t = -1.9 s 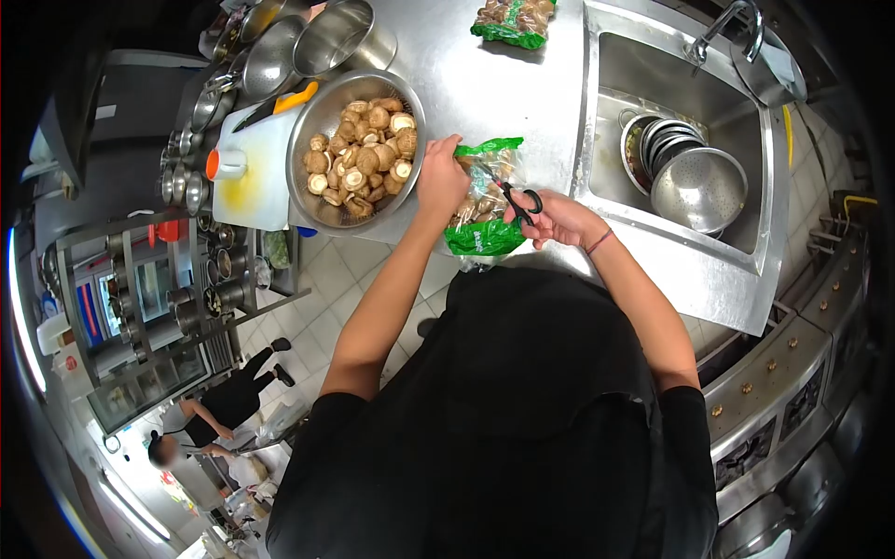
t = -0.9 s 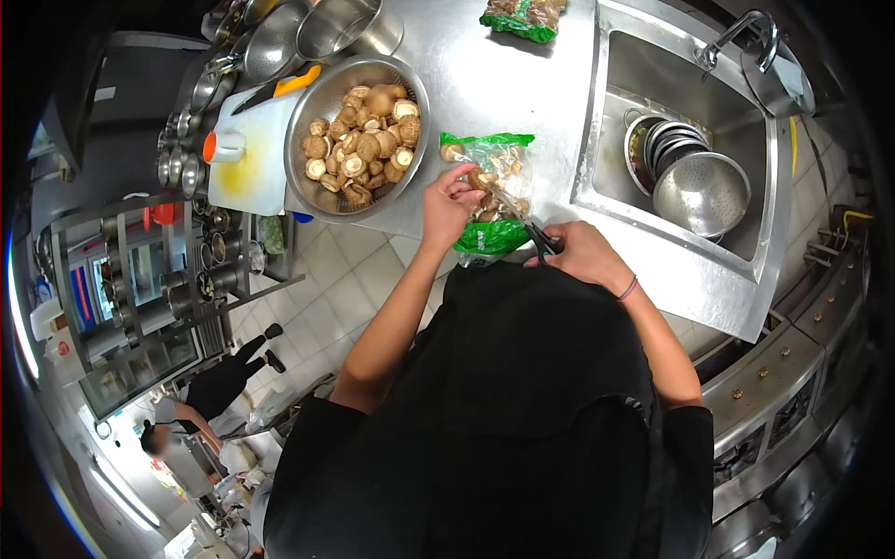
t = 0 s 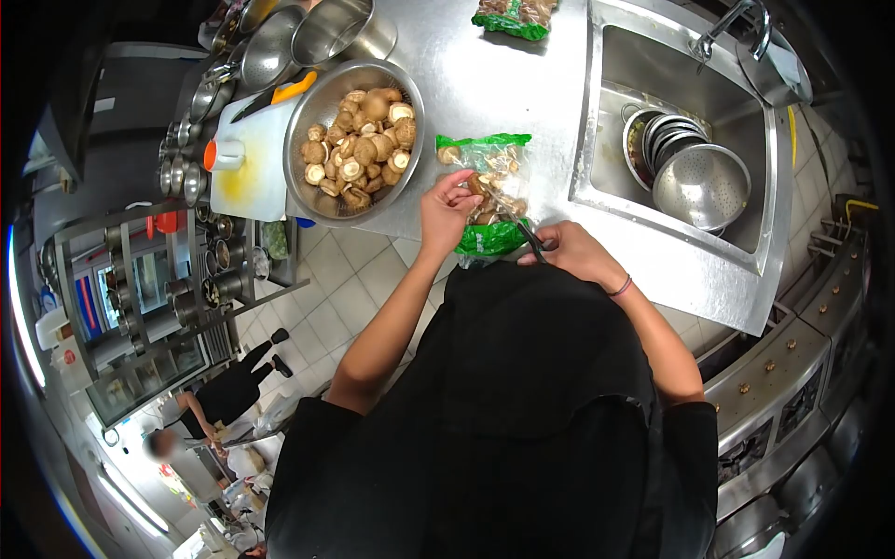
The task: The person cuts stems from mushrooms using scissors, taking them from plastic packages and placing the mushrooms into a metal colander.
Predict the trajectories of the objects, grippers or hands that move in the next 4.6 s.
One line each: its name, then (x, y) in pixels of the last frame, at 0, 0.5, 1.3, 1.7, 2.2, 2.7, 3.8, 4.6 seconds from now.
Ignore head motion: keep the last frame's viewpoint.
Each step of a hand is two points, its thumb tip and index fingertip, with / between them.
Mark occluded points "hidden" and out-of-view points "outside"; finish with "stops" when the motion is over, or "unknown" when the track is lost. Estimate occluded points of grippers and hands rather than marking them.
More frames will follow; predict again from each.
black-handled scissors: (522, 228) (532, 218) (501, 205) (516, 217) (533, 218) (539, 232) (544, 211) (540, 216)
brown shiitake mushroom: (477, 183) (395, 180) hidden hidden hidden hidden hidden hidden
brown shiitake mushroom: (447, 155) (447, 155) (459, 163) (463, 175) (462, 172) (493, 182) hidden hidden
left hand: (479, 200)/(473, 174) (408, 190)/(390, 167) (447, 169)/(449, 152) (460, 171)/(459, 168) (461, 167)/(461, 163) (496, 200)/(493, 175) (427, 184)/(434, 162) (487, 176)/(484, 168)
right hand: (523, 261)/(537, 261) (529, 247)/(545, 259) (500, 242)/(528, 241) (510, 245)/(536, 251) (528, 249)/(548, 253) (543, 265)/(559, 265) (536, 236)/(549, 246) (538, 250)/(556, 250)

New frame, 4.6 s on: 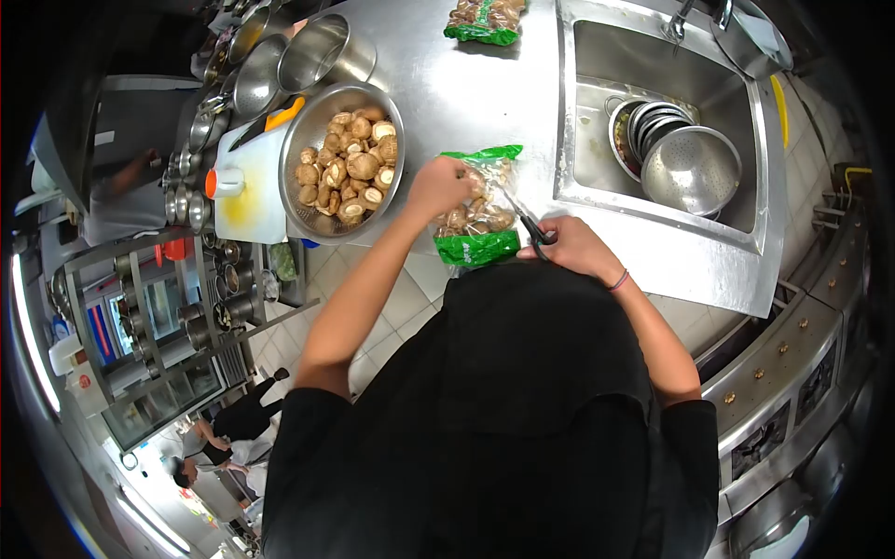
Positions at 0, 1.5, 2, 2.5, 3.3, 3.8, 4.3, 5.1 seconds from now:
black-handled scissors: (523, 217) (522, 213) (528, 203) (522, 225) (517, 229) (528, 207) (529, 209) (528, 234)
brown shiitake mushroom: (471, 182) (376, 151) hidden hidden hidden hidden hidden hidden
brown shiitake mushroom: hidden hidden hidden (460, 183) (470, 194) (378, 147) hidden hidden
brown shiitake mushroom: hidden (493, 214) (493, 214) (493, 214) (493, 214) (493, 214) (495, 224) (469, 200)
left hand: (469, 183)/(466, 176) (384, 186)/(385, 156) (473, 217)/(478, 204) (464, 196)/(463, 171) (480, 210)/(459, 192) (390, 175)/(383, 150) (485, 227)/(488, 213) (481, 219)/(463, 172)
right hand: (524, 251)/(542, 249) (519, 238)/(535, 245) (519, 228)/(536, 236) (530, 262)/(546, 252) (528, 263)/(541, 254) (520, 239)/(539, 245) (523, 241)/(539, 242) (554, 263)/(553, 246)

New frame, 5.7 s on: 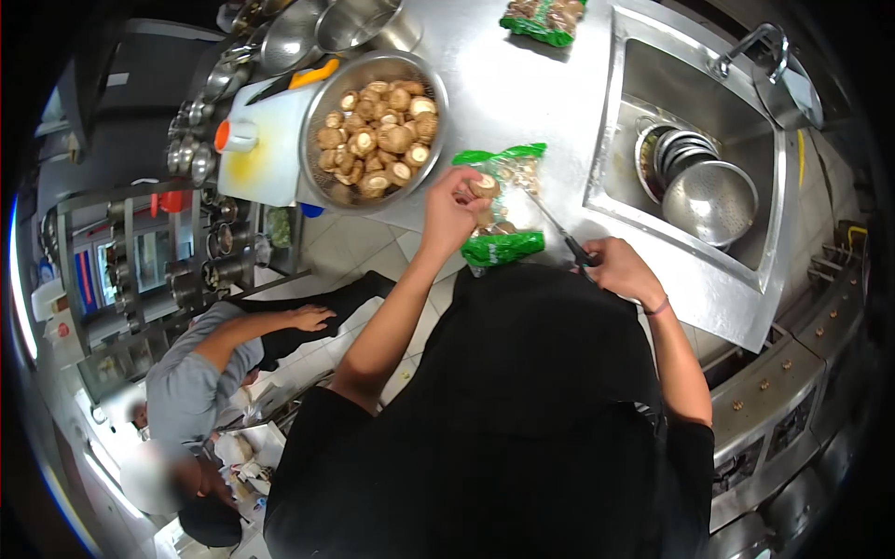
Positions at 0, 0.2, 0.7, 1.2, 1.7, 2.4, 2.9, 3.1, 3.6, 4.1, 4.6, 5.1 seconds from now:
black-handled scissors: (565, 238) (558, 230) (555, 210) (555, 193) (550, 228) (555, 229) (554, 195) (552, 203) (543, 199) (553, 218) (534, 218) (554, 217)
brown shiitake mushroom: (482, 184) (383, 145) hidden hidden hidden hidden hidden hidden hidden hidden hidden hidden
brown shiitake mushroom: hidden hidden hidden hidden (504, 170) (480, 169) hidden hidden hidden hidden hidden hidden
brown shiitake mushroom: hidden hidden hidden hidden hidden hidden hidden hidden hidden (496, 158) (499, 170) (382, 136)
left hand: (484, 203)/(476, 178) (395, 165)/(375, 143) (502, 206)/(503, 192) (496, 216)/(494, 204) (509, 188)/(495, 163) (484, 183)/(471, 149) (442, 163)/(461, 146) (488, 188)/(496, 183) (478, 210)/(481, 199) (498, 148)/(506, 151) (492, 171)/(498, 158) (402, 145)/(388, 123)
right hand: (573, 272)/(582, 263) (565, 271)/(576, 267) (545, 238)/(561, 247) (541, 215)/(555, 224) (545, 265)/(560, 262) (550, 262)/(565, 266) (545, 222)/(558, 230) (540, 227)/(559, 237) (532, 221)/(550, 233) (552, 257)/(565, 251) (548, 254)/(559, 245) (549, 251)/(564, 253)

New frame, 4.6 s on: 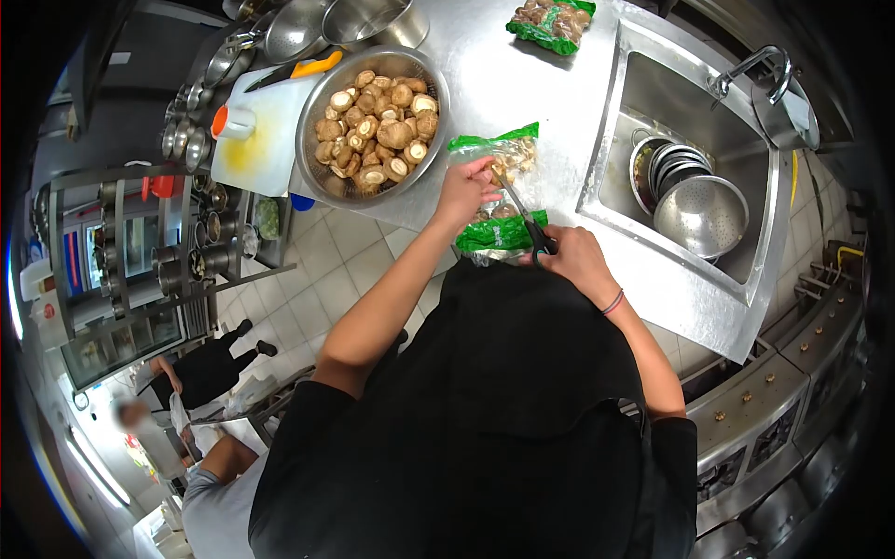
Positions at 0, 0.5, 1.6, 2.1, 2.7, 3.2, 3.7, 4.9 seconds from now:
black-handled scissors: (529, 221) (548, 222) (553, 196) (539, 225) (534, 236) (548, 199) (529, 201) (550, 207)
brown shiitake mushroom: (496, 172) (385, 130) hidden hidden hidden hidden hidden hidden
brown shiitake mushroom: hidden hidden (499, 169) (495, 171) (470, 179) hidden hidden hidden
left hand: (490, 173)/(496, 160) (403, 141)/(391, 118) (499, 180)/(505, 169) (489, 173)/(486, 157) (477, 194)/(469, 169) (482, 181)/(506, 176) (487, 254)/(479, 244) (498, 169)/(499, 151)
right hand: (541, 257)/(552, 249) (542, 254)/(556, 258) (538, 225)/(554, 229) (544, 265)/(558, 255) (537, 264)/(549, 267) (536, 223)/(552, 233) (520, 223)/(541, 235) (539, 239)/(558, 242)

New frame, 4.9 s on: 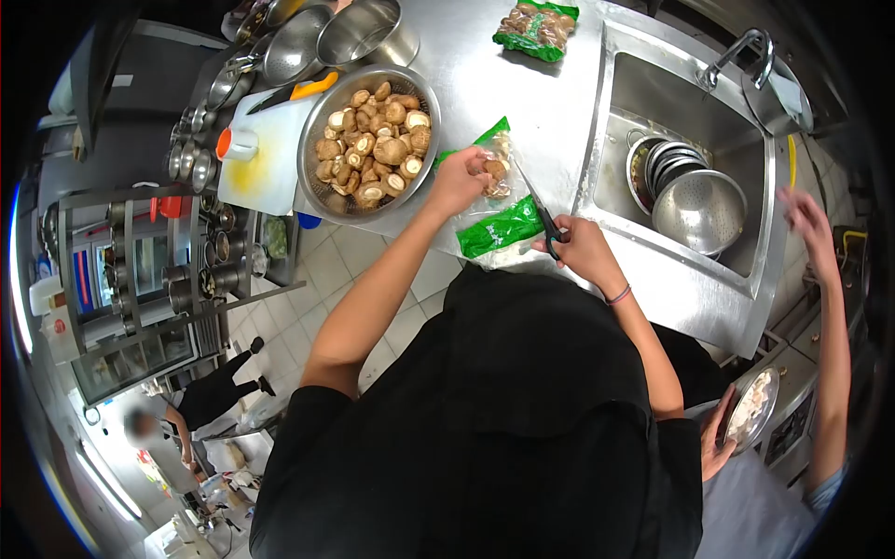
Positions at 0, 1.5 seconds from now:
black-handled scissors: (543, 212) (533, 233)
left hand: (491, 179)/(491, 161) (492, 201)/(487, 174)
right hand: (534, 245)/(553, 247) (539, 271)/(554, 263)

